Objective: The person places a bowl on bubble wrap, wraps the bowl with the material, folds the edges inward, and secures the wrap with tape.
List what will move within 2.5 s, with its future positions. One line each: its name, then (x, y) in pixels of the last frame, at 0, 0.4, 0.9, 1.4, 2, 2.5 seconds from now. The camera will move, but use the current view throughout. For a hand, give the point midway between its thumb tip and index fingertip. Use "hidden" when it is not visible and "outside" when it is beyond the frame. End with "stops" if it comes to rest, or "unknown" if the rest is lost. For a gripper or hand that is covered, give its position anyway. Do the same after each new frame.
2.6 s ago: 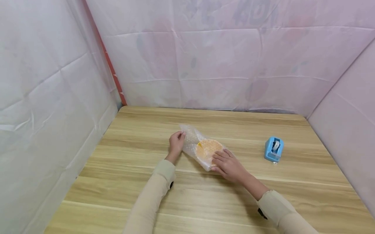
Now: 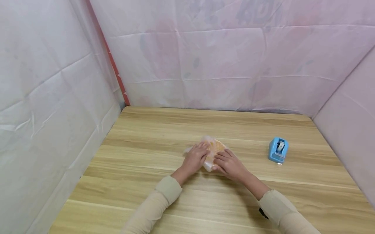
left hand: (215, 155) (216, 157) (220, 156) (221, 157) (222, 157) (219, 162)

